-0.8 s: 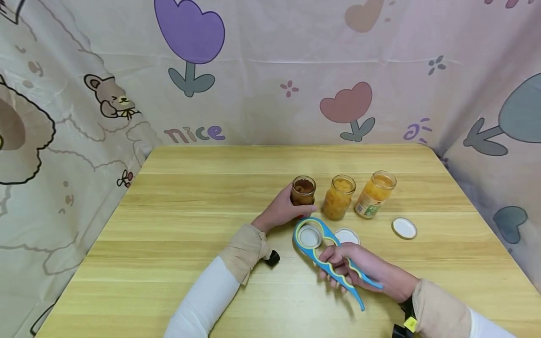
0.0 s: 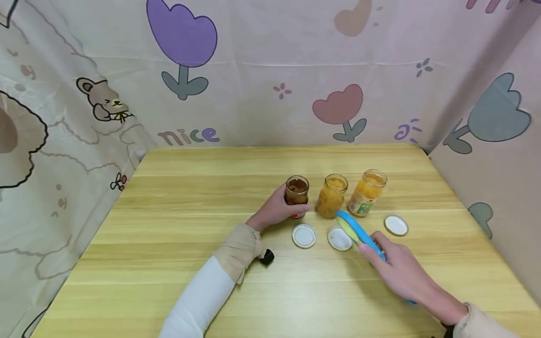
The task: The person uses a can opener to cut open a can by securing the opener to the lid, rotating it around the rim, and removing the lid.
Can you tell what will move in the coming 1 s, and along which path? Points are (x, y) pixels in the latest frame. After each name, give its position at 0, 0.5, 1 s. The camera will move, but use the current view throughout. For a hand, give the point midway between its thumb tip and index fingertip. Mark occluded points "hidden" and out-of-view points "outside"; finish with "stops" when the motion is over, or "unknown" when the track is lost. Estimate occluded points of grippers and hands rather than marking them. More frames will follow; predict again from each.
blue and yellow jar opener: (367, 242) (409, 233) (429, 228)
right hand: (361, 250) (409, 234) (430, 238)

